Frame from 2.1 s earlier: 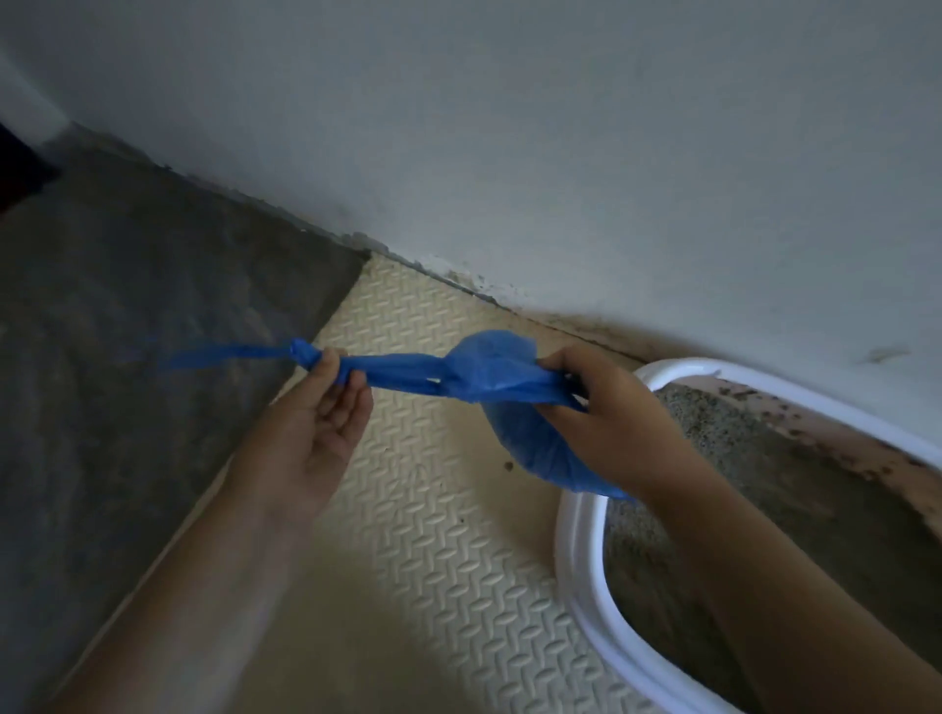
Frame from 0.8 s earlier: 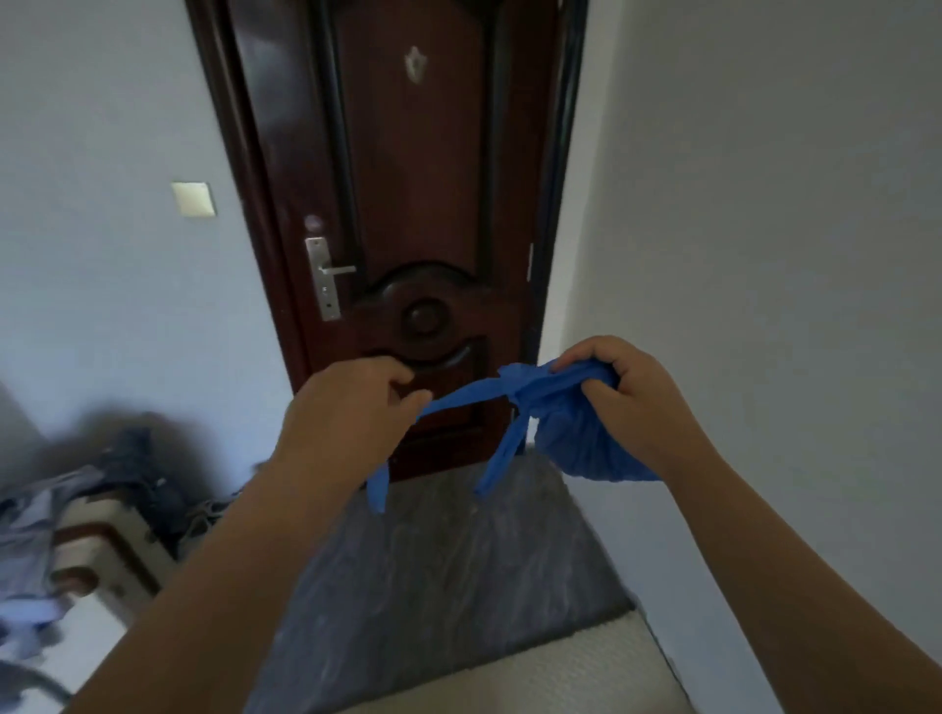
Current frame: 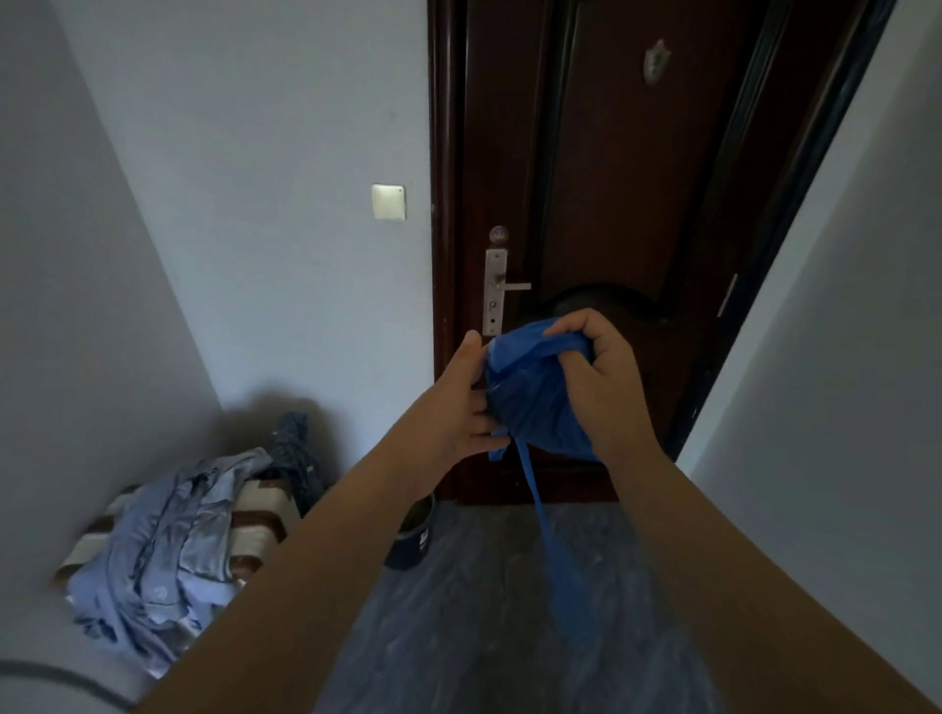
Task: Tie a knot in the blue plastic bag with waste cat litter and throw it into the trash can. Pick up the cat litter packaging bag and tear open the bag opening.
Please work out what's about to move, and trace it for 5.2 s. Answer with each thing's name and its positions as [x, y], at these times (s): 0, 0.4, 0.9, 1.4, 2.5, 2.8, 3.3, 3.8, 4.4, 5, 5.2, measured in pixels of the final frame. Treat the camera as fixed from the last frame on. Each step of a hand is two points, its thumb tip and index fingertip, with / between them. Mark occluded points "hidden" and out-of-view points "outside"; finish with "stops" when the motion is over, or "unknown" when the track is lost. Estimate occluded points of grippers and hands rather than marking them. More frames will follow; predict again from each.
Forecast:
blue plastic waste bag: [534, 390] [474, 373] [400, 369] [390, 366] [389, 443] [391, 480] [391, 480] [391, 480] hidden hidden hidden
left hand: [481, 335]/[510, 349] [459, 291]/[469, 309] [389, 296]/[389, 297] [351, 283]/[357, 281] [364, 345]/[365, 340] [363, 359]/[349, 352] [354, 307]/[338, 295] [353, 247]/[350, 224] [653, 272]/[678, 233] unknown
right hand: [561, 353]/[545, 336] [488, 313]/[477, 302] [414, 301]/[403, 289] [376, 295]/[373, 285] [387, 349]/[383, 346] [395, 362]/[391, 356] [378, 307]/[374, 300] [378, 256]/[393, 238] [701, 317]/[795, 273] unknown

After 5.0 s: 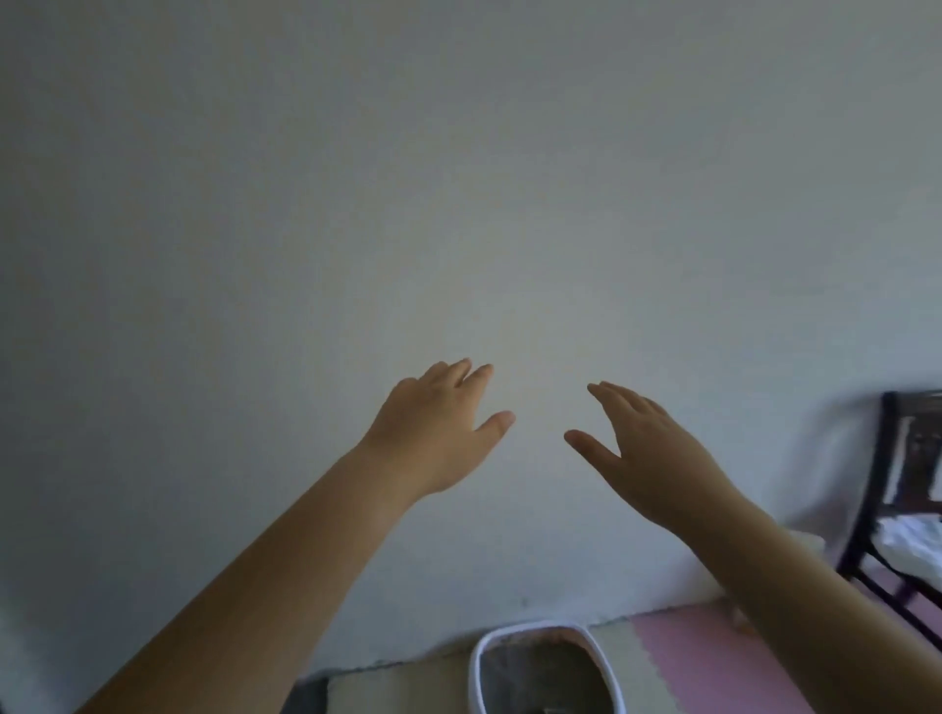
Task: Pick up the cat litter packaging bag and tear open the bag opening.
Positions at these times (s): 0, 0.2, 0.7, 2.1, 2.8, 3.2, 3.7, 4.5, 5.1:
cream and yellow cat litter bag: [780, 567] [780, 567] [780, 567] [780, 567] [780, 567] [780, 567] [780, 567] [801, 515] [814, 355]
left hand: [511, 401]/[492, 351] [591, 405]/[576, 359] [702, 483]/[698, 444] outside/[938, 398] [858, 420]/[832, 415] [822, 500]/[790, 489] [790, 563]/[762, 538] [781, 469]/[779, 470] [834, 302]/[843, 299]
right hand: [568, 426]/[589, 373] [656, 428]/[684, 384] [777, 526]/[826, 495] outside [897, 426]/[906, 410] [839, 486]/[836, 472] [817, 550]/[809, 533] [846, 470]/[844, 472] [874, 302]/[876, 295]

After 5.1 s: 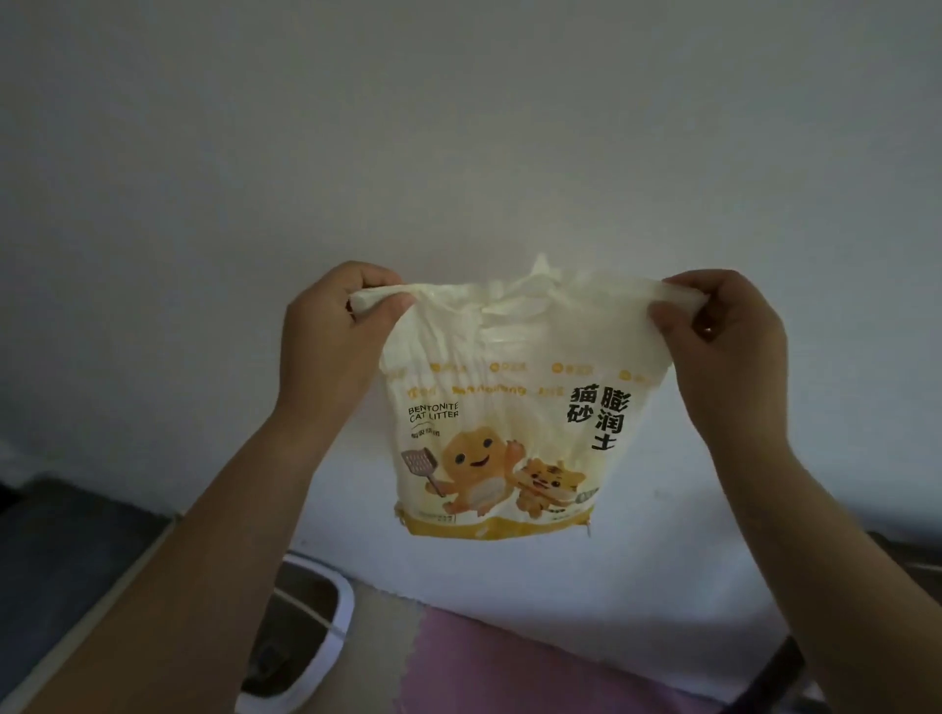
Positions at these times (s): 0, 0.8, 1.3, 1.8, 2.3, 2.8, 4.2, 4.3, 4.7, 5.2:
cream and yellow cat litter bag: [508, 405] [230, 552] [78, 577] [41, 555] outside [39, 461] [265, 488] [262, 502] [213, 582] [256, 705]
left hand: [406, 293]/[404, 289] outside outside outside outside outside [41, 349]/[42, 350] [43, 354]/[46, 355] [33, 394]/[40, 396] [106, 543]/[112, 541]
right hand: [661, 308]/[664, 286] [229, 462]/[226, 474] outside outside outside outside [40, 433]/[37, 447] [28, 445]/[25, 456] outside [66, 677]/[55, 681]

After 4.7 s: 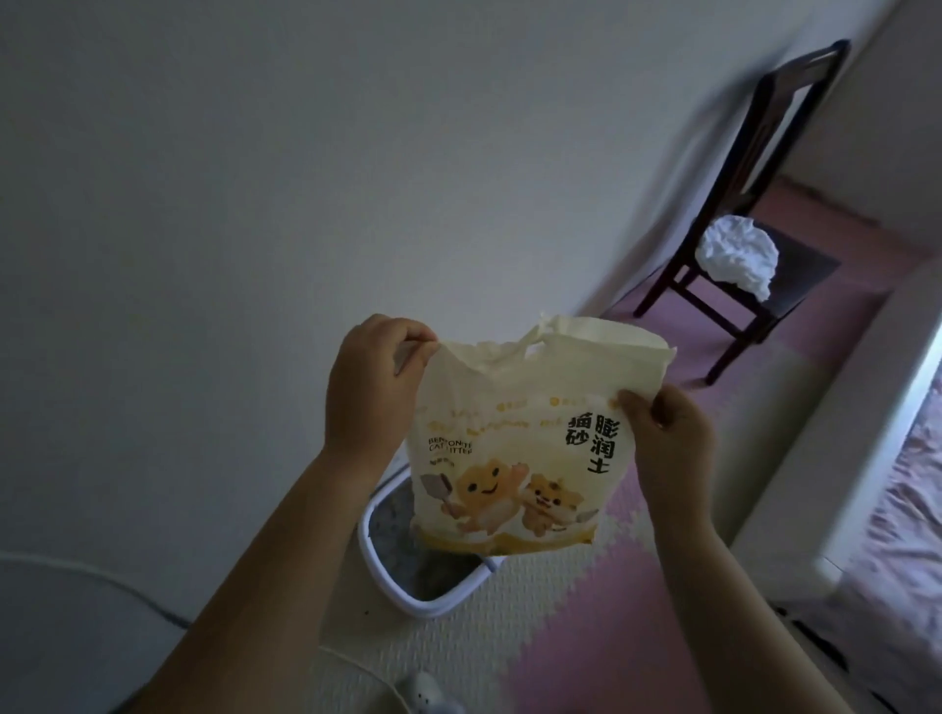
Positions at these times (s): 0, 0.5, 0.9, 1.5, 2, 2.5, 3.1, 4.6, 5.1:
cream and yellow cat litter bag: [523, 442] [596, 479] [604, 508] [581, 540] [575, 544] [564, 549] [550, 534] [543, 532] [536, 528]
left hand: [431, 340]/[429, 343] [537, 440]/[534, 438] [566, 478]/[567, 477] [544, 496]/[546, 493] [581, 521]/[591, 499] [582, 524]/[582, 522] [561, 509]/[565, 505] [565, 520]/[570, 509] [562, 510]/[561, 508]
right hand: [624, 395]/[624, 413] [657, 478]/[652, 491] [652, 510]/[647, 522] [617, 528]/[616, 539] [593, 524]/[596, 536] [574, 524]/[576, 528] [588, 528]/[586, 526] [576, 523]/[573, 523] [579, 546]/[581, 530]

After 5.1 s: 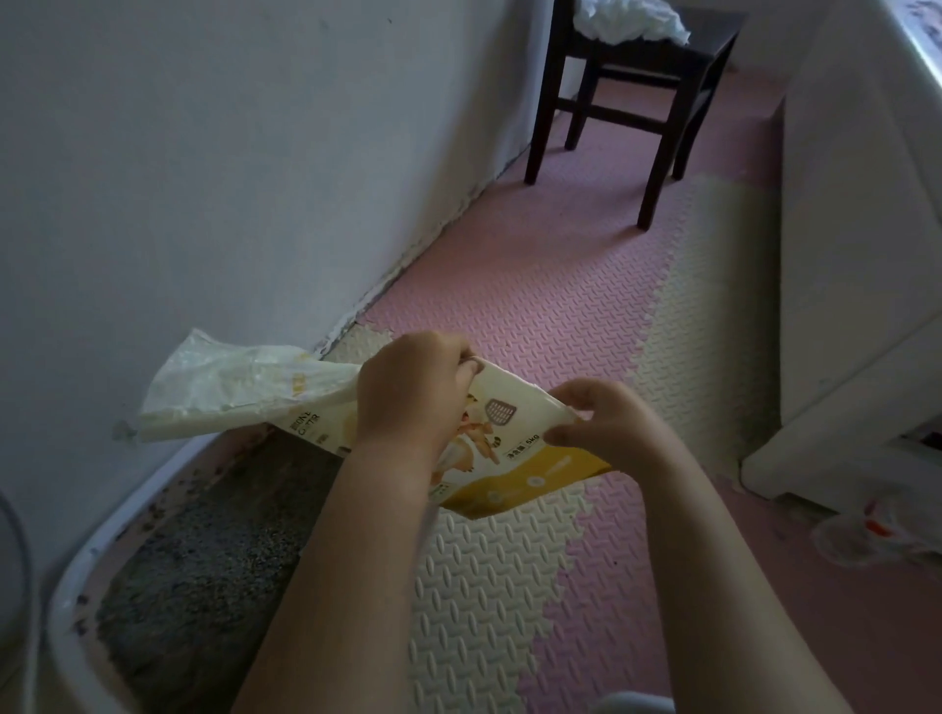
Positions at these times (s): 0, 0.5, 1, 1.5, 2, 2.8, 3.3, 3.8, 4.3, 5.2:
cream and yellow cat litter bag: [434, 430] [418, 424] [439, 426] [420, 420] [429, 409] [437, 408] [439, 410] [442, 405] [430, 407] [433, 433]
left hand: [476, 343]/[474, 347] [442, 337]/[446, 340] [441, 353]/[453, 346] [539, 347]/[537, 351] [533, 327]/[532, 327] [487, 295]/[487, 301] [495, 299]/[495, 310] [497, 287]/[499, 300] [467, 285]/[470, 301] [502, 331]/[505, 339]
right hand: [549, 441]/[541, 405] [599, 404]/[593, 408] [598, 365]/[591, 358] [570, 373]/[572, 355] [591, 387]/[593, 397] [569, 343]/[563, 344] [571, 345]/[566, 347] [574, 333]/[568, 339] [549, 336]/[546, 344] [560, 338]/[553, 334]

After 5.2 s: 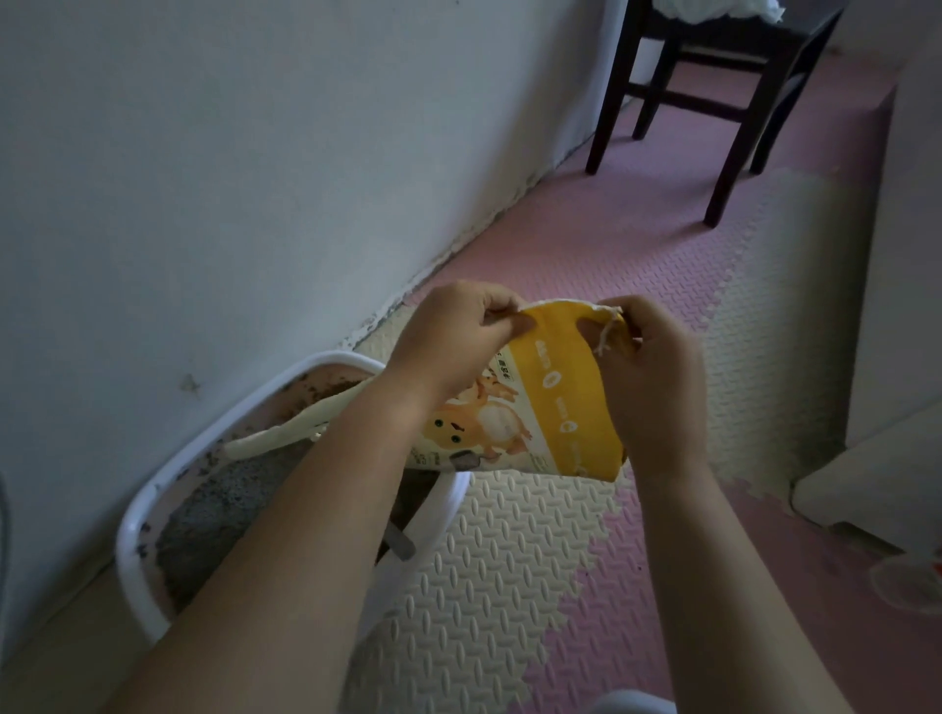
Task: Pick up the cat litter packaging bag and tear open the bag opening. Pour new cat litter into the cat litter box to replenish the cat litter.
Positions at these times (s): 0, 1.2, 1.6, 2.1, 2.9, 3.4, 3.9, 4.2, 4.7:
cream and yellow cat litter bag: [456, 408] [431, 432] [429, 435] [429, 444] [417, 448] [442, 439] [456, 426] [501, 414] [651, 438]
left hand: [533, 313]/[536, 321] [429, 383]/[429, 386] [382, 395]/[334, 410] [359, 395]/[359, 391] [328, 498]/[330, 447] [353, 476]/[355, 453] [348, 439]/[349, 420] [381, 393]/[378, 375] [576, 357]/[569, 341]
right hand: [593, 325]/[587, 320] [490, 358]/[493, 359] [486, 364]/[475, 354] [451, 380]/[453, 375] [422, 400]/[421, 401] [424, 399]/[424, 400] [472, 375]/[472, 378] [554, 366]/[560, 389] [800, 442]/[811, 443]

